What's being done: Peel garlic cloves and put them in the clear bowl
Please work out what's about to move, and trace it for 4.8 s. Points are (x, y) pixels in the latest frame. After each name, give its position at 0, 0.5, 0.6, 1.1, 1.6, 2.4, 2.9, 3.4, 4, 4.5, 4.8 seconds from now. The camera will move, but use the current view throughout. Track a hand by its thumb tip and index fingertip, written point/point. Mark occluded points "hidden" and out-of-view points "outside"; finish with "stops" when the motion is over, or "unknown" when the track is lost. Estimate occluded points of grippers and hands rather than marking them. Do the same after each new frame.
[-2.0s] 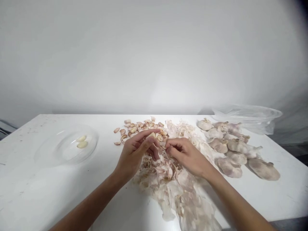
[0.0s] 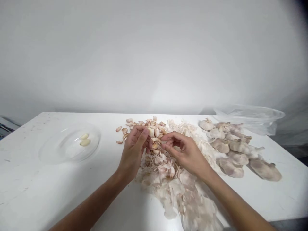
pale garlic clove: (151, 132) (160, 138) (160, 138) (164, 145) (166, 146) (161, 140) (163, 144) (165, 144) (153, 139) (148, 153) (147, 152)
left hand: (149, 129)/(148, 134) (159, 142)/(157, 138) (160, 143)/(158, 140) (165, 149)/(164, 143) (166, 147)/(164, 149) (160, 138)/(162, 138) (163, 141)/(165, 143) (164, 145)/(168, 142) (140, 135)/(145, 133) (100, 140)/(102, 139) (89, 153)/(91, 151)
right hand: (162, 146)/(162, 142) (164, 144)/(162, 149) (165, 144)/(163, 150) (173, 148)/(181, 155) (175, 150)/(185, 157) (172, 146)/(164, 138) (169, 151)/(165, 147) (175, 143)/(173, 143) (169, 146)/(167, 147) (154, 151)/(149, 150) (148, 153)/(145, 152)

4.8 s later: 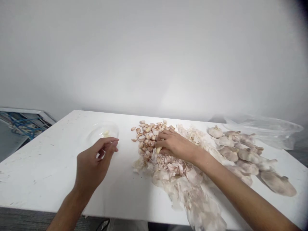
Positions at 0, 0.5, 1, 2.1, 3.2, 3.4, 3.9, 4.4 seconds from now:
pale garlic clove: (159, 150) (147, 145) (94, 129) (111, 132) stops
pinkish garlic clove: hidden hidden hidden (182, 134) (163, 135) (168, 137) (170, 142) (172, 150)
left hand: (116, 144)/(116, 143) (150, 149)/(150, 144) (99, 129)/(94, 131) (182, 159)/(173, 167) (164, 136)/(167, 132) (168, 139)/(170, 136) (175, 149)/(172, 138) (169, 152)/(178, 142)
right hand: (160, 151)/(156, 150) (149, 152)/(150, 146) (167, 150)/(163, 147) (182, 134)/(182, 135) (174, 153)/(169, 156) (174, 140)/(170, 135) (175, 142)/(177, 147) (174, 148)/(168, 156)

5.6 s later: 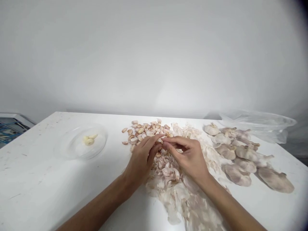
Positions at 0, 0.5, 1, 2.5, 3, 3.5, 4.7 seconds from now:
pinkish garlic clove: (161, 141) (163, 150) (166, 154) (163, 143) (165, 151) (160, 139) (163, 154)
left hand: (159, 145)/(164, 135) (161, 152)/(166, 145) (162, 159)/(168, 154) (161, 149)/(166, 139) (163, 155)/(170, 151) (162, 141)/(163, 153) (161, 156)/(164, 153)
right hand: (165, 144)/(161, 141) (166, 155)/(165, 154) (168, 163)/(169, 163) (166, 149)/(164, 146) (170, 156)/(174, 156) (172, 150)/(180, 151) (168, 159)/(164, 158)

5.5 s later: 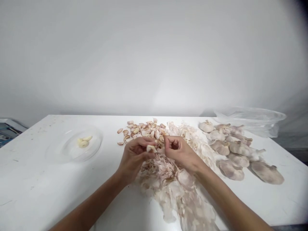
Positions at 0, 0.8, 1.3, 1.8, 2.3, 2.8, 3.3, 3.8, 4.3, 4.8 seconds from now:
pinkish garlic clove: (151, 148) (154, 143) (156, 147) (155, 146) (158, 152) (150, 140) (152, 140) (155, 143) (159, 146) (152, 138)
left hand: (156, 154)/(150, 148) (153, 139)/(151, 155) (156, 144)/(159, 152) (157, 145)/(154, 159) (161, 152)/(153, 166) (148, 137)/(156, 139) (153, 139)/(154, 136) (153, 144)/(155, 144) (158, 145)/(159, 146) (151, 137)/(154, 137)
right hand: (163, 153)/(171, 154) (160, 148)/(158, 151) (162, 150)/(155, 150) (164, 152)/(162, 155) (166, 149)/(168, 148) (165, 150)/(161, 155) (159, 145)/(154, 143) (160, 147)/(160, 149) (162, 150)/(168, 150) (168, 143)/(171, 150)

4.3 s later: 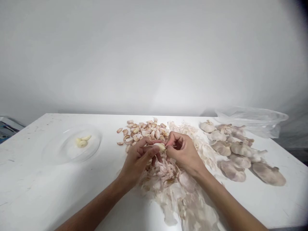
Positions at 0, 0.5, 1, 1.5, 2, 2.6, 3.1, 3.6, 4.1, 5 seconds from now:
pinkish garlic clove: (160, 146) (153, 138) (154, 141) (155, 143) (159, 146) (157, 143) (154, 144) (157, 149) (163, 155) (159, 152)
left hand: (159, 146)/(160, 147) (152, 138)/(155, 137) (154, 139)/(158, 140) (155, 142)/(156, 142) (158, 143)/(162, 142) (157, 142)/(159, 140) (157, 142)/(159, 149) (160, 146)/(162, 152) (164, 151)/(169, 152) (161, 149)/(162, 157)
right hand: (163, 151)/(169, 150) (169, 144)/(172, 150) (163, 145)/(157, 143) (164, 146)/(161, 149) (170, 149)/(174, 153) (174, 143)/(174, 148) (163, 149)/(158, 150) (168, 155)/(166, 158) (173, 155)/(177, 156) (165, 160)/(164, 161)

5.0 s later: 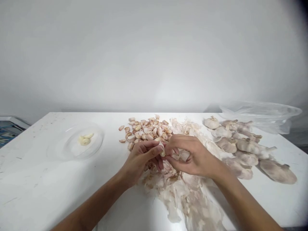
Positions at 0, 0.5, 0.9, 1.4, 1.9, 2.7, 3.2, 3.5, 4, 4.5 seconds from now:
pinkish garlic clove: (162, 150) (156, 139) (160, 145) (160, 145) (158, 142) (161, 148) (163, 149) (159, 143) (161, 146) (160, 143)
left hand: (163, 147)/(165, 155) (155, 139)/(160, 131) (157, 147)/(165, 140) (158, 147)/(162, 139) (157, 145)/(159, 137) (158, 151)/(167, 143) (162, 152)/(169, 144) (160, 145)/(164, 138) (158, 148)/(165, 142) (159, 141)/(165, 134)
right hand: (168, 158)/(166, 158) (171, 146)/(170, 151) (163, 150)/(161, 147) (171, 144)/(170, 148) (172, 143)/(164, 146) (165, 152)/(161, 150) (166, 155)/(166, 153) (166, 145)/(164, 144) (163, 148)/(164, 147) (166, 143)/(168, 145)

